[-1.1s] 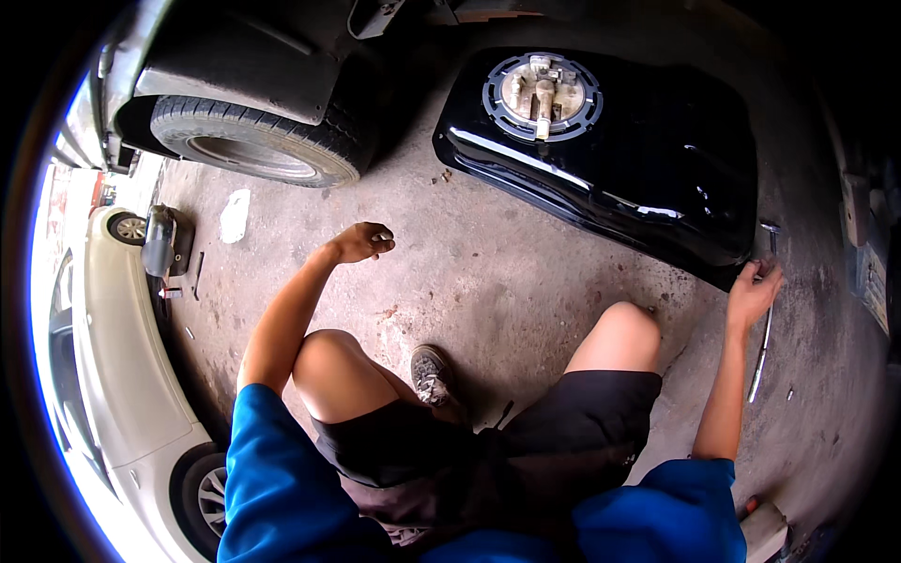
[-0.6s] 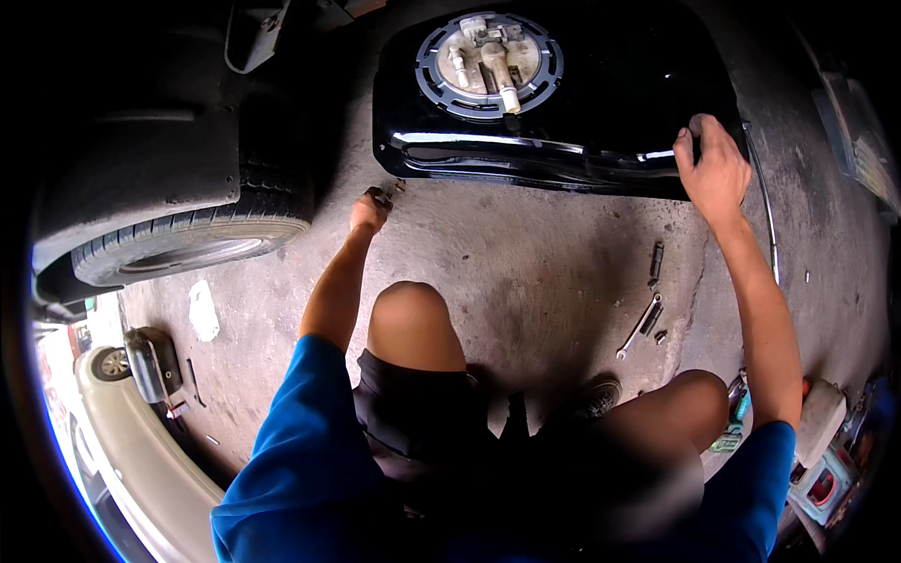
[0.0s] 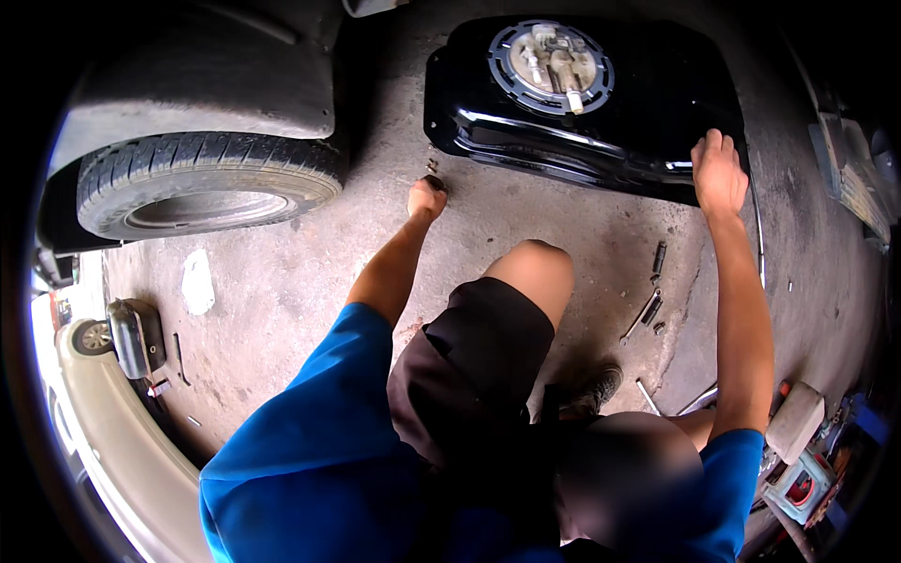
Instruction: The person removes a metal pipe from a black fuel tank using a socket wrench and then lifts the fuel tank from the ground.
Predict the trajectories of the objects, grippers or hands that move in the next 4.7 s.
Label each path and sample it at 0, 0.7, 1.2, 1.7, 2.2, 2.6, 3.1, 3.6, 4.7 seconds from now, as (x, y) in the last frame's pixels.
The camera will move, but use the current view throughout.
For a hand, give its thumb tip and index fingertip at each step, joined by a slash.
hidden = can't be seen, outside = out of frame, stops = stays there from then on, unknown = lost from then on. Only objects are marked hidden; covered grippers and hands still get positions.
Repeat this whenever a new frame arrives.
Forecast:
small dark metal bolt: (434, 183) hidden hidden (416, 161) (408, 183) (381, 189) (392, 189) (404, 189) hidden
small brass-colored bolt: (432, 165) (432, 165) (432, 165) (432, 165) (432, 165) (432, 165) (414, 167) (396, 169) (582, 36)
left hand: (438, 191)/(441, 185) (409, 161)/(402, 150) (433, 155)/(426, 142) (400, 136)/(404, 139) (400, 178)/(403, 176) (378, 190)/(377, 187) (418, 165)/(413, 155) (387, 166)/(389, 162) (501, 79)/(513, 51)
right hand: (700, 141)/(710, 142) (662, 141)/(679, 134) (670, 140)/(686, 141) (668, 142)/(685, 144) (668, 135)/(683, 136) (662, 128)/(676, 130) (670, 136)/(683, 137) (670, 141)/(682, 140) (632, 202)/(629, 181)

